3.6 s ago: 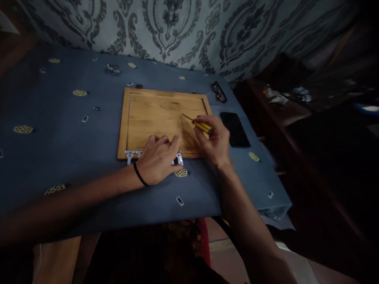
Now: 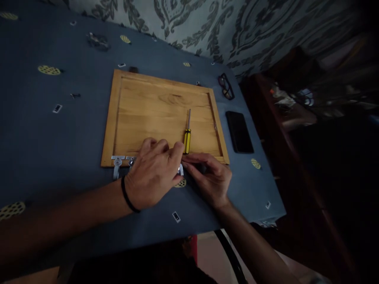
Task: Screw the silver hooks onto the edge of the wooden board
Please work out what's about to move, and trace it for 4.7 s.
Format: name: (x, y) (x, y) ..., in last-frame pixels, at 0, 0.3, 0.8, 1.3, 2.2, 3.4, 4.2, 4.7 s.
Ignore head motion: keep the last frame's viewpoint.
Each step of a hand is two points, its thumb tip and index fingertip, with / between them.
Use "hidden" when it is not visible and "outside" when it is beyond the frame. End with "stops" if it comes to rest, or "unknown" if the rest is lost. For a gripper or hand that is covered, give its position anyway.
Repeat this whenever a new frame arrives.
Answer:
yellow and black screwdriver: (188, 135) (188, 135) (188, 135) (188, 135) (188, 135) (188, 135) (188, 135) (186, 127)
right hand: (182, 162)/(183, 159) (183, 162)/(181, 160) (183, 165)/(180, 160) (185, 166)/(181, 161) (183, 163)/(183, 164) (179, 158)/(182, 164) (195, 186)/(190, 183) (186, 133)/(186, 122)

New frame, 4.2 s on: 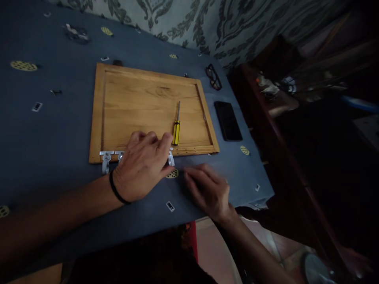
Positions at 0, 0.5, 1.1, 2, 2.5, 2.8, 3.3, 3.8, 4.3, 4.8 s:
yellow and black screwdriver: (177, 126) (176, 120) (200, 172) (195, 183) (211, 175) (210, 172) stops
right hand: (186, 175)/(180, 172) (175, 125)/(175, 114) (204, 177)/(194, 169) (204, 180)/(188, 178) (202, 179)/(194, 176) (171, 188)/(171, 185) (175, 188)/(172, 191) (175, 189)/(173, 195) (177, 190)/(175, 195) (181, 185)/(174, 184)

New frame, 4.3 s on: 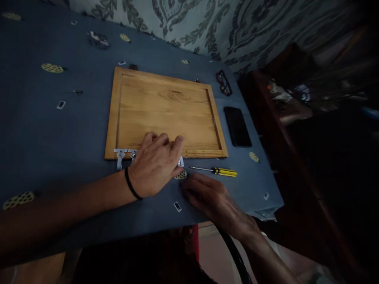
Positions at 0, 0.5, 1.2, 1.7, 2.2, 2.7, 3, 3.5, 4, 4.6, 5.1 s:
yellow and black screwdriver: (217, 170) (217, 170) (217, 170) (217, 170) (217, 170) (217, 170) (217, 170) (217, 170) (217, 170) (280, 165) (236, 146)
right hand: (186, 191)/(183, 195) (190, 186)/(184, 185) (185, 157)/(182, 155) (183, 156)/(180, 156) (183, 156)/(178, 157) (182, 157)/(178, 157) (182, 158)/(179, 153) (204, 161)/(208, 146) (224, 178)/(223, 167) (300, 156)/(276, 155) (260, 137)/(245, 131)

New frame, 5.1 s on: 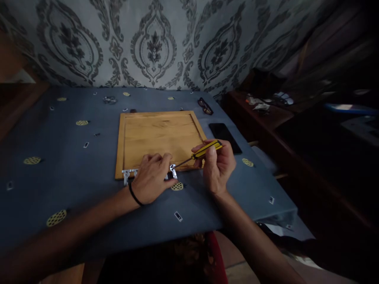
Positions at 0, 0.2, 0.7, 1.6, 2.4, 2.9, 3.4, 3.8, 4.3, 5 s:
yellow and black screwdriver: (200, 154) (200, 153) (200, 153) (178, 149) (182, 151) (182, 152) (181, 150) (183, 151) (186, 149) (183, 150)
right hand: (210, 146)/(205, 144) (209, 147)/(205, 143) (208, 148)/(204, 144) (169, 150)/(175, 135) (171, 156)/(184, 143) (174, 156)/(182, 148) (175, 154)/(181, 134) (173, 156)/(186, 139) (183, 147)/(185, 136) (179, 149)/(179, 140)

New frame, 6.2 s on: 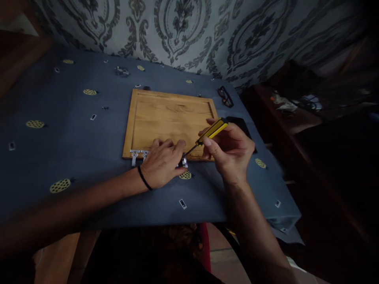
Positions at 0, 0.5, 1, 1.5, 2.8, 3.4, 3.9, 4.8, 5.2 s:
yellow and black screwdriver: (207, 136) (206, 138) (214, 137) (212, 137) (218, 134) (220, 133) (218, 135) stops
right hand: (197, 140)/(205, 126) (196, 140)/(207, 125) (213, 131)/(215, 122) (208, 133)/(211, 122) (209, 135)/(215, 124) (211, 133)/(213, 122) (210, 136)/(208, 123) (214, 135)/(219, 130) (213, 136)/(213, 120)

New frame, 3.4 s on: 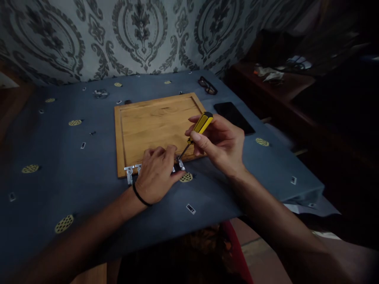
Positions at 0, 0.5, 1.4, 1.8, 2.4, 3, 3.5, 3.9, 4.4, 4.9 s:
right hand: (187, 135)/(188, 122) (186, 139)/(184, 125) (190, 136)/(196, 129) (190, 137)/(187, 121) (187, 133)/(195, 127) (184, 142)/(195, 108) (184, 142)/(191, 120) (187, 142)/(191, 116) (190, 138)/(194, 111) (188, 137)/(192, 114)

